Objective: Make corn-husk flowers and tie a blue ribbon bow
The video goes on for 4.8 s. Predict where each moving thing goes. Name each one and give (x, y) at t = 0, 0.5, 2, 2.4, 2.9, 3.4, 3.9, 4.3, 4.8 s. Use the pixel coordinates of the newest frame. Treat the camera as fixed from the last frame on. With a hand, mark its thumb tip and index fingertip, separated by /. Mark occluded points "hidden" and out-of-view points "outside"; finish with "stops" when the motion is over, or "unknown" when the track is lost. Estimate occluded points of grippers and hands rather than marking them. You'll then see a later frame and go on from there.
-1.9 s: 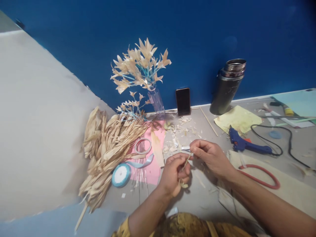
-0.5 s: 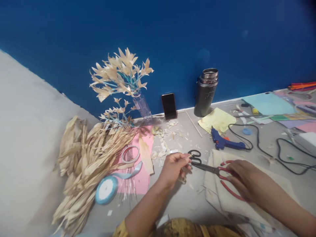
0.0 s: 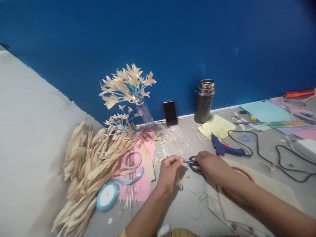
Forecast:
black-handled scissors: (193, 163) (197, 161) (182, 185) (184, 179) (196, 177) (197, 183) stops
thin corn-husk strip: (183, 163) (173, 155) (168, 152) (169, 157) (173, 155) (173, 160) (179, 158) (180, 157) (182, 158)
left hand: (184, 158)/(184, 162) (171, 153)/(173, 156) (162, 146)/(163, 147) (163, 151)/(165, 151) (167, 155)/(172, 155) (177, 162)/(180, 158) (184, 161)/(181, 149) (182, 163)/(178, 152) (181, 157)/(183, 159)
right hand: (202, 165)/(199, 166) (209, 166)/(209, 167) (190, 189)/(186, 207) (186, 180)/(186, 197) (202, 186)/(205, 185) (209, 190)/(204, 187) (178, 160)/(180, 165) (181, 151)/(188, 160) (183, 161)/(186, 169)

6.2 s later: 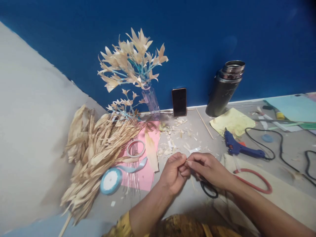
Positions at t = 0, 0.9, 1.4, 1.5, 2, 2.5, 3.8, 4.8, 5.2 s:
thin corn-husk strip: (187, 160) (188, 158) (189, 157) (189, 157) (189, 159) (191, 157) (192, 155) stops
left hand: (188, 156)/(180, 162) (180, 151)/(187, 151) (190, 157)/(190, 157) (189, 158)/(188, 160) (189, 157)/(185, 165) (188, 157)/(187, 165) (193, 159)/(192, 159) (195, 157)/(195, 159) (193, 156)/(191, 160)
right hand: (185, 163)/(189, 170) (188, 158)/(192, 165) (188, 159)/(191, 169) (187, 160)/(191, 171) (187, 162)/(191, 167) (193, 156)/(196, 167) (193, 157)/(195, 164) (193, 156)/(195, 157) (195, 154)/(195, 156)

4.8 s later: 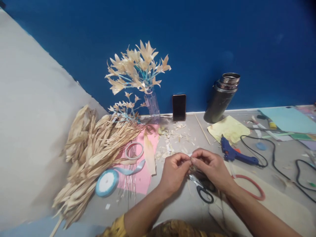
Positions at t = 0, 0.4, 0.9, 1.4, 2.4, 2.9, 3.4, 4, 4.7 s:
thin corn-husk strip: (191, 159) (190, 157) (172, 162) (136, 123) (131, 161) (129, 173) (127, 170) (168, 150) (173, 157)
bundle of thin wires: (128, 184) (128, 184) (128, 184) hidden hidden (126, 186) (123, 183) (119, 178) (119, 178)
left hand: (193, 162)/(192, 163) (190, 161)/(189, 164) (171, 158)/(170, 163) (147, 124)/(145, 132) unknown
right hand: (191, 160)/(192, 161) (192, 158)/(192, 161) (229, 179)/(228, 182) (177, 197)/(167, 181) unknown

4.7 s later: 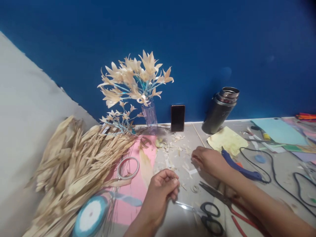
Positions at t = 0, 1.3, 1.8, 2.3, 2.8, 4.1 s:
thin corn-husk strip: (178, 180) (178, 180) (182, 177) (184, 177) (184, 175) (183, 179)
small corn-husk petal: hidden (183, 149) (186, 173) (186, 175) (186, 173) (186, 179)
right hand: (195, 158)/(195, 161) (184, 146)/(186, 152) (186, 170)/(188, 178) (188, 166)/(189, 175) (187, 172)/(189, 176) (187, 179)/(189, 182)

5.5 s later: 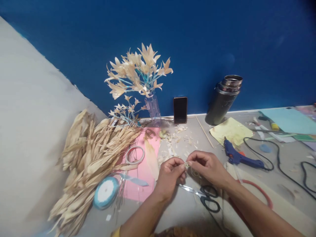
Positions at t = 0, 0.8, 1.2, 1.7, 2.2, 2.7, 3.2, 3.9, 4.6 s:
blue hot glue gun: (238, 157) (238, 157) (238, 157) (238, 157) (238, 157) (238, 157) (238, 157) (238, 157) (232, 153)
thin corn-husk strip: (186, 165) (185, 164) (176, 158) (178, 157) (175, 158) (175, 159) (185, 158) (197, 164) (213, 130)
small corn-husk petal: (188, 164) (187, 164) (195, 146) (194, 146) (189, 139) (190, 140) hidden hidden hidden
left hand: (187, 165)/(184, 167) (185, 167)/(182, 164) (178, 161)/(175, 160) (181, 162)/(177, 159) (178, 161)/(173, 162) (177, 162)/(173, 163) (188, 159)/(183, 161) (200, 162)/(194, 162) (218, 128)/(212, 129)
right hand: (189, 163)/(188, 165) (190, 164)/(190, 169) (195, 148)/(197, 151) (196, 147)/(195, 151) (194, 138)/(194, 140) (194, 142)/(194, 144) (196, 164)/(195, 155) (224, 163)/(216, 157) (246, 161)/(236, 149)

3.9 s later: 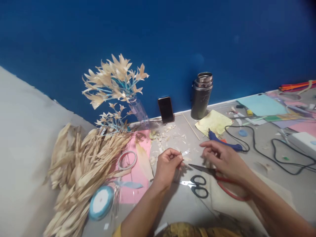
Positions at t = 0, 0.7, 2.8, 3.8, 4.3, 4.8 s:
thin corn-husk strip: (183, 158) (197, 124) (203, 127) (203, 126) (203, 121) (223, 138)
left hand: (184, 156)/(180, 157) (201, 122)/(196, 124) (205, 123)/(199, 125) (205, 123)/(198, 125) (206, 120)/(199, 122) (226, 139)/(218, 136)
right hand: (206, 153)/(200, 149) (229, 148)/(220, 139) unknown

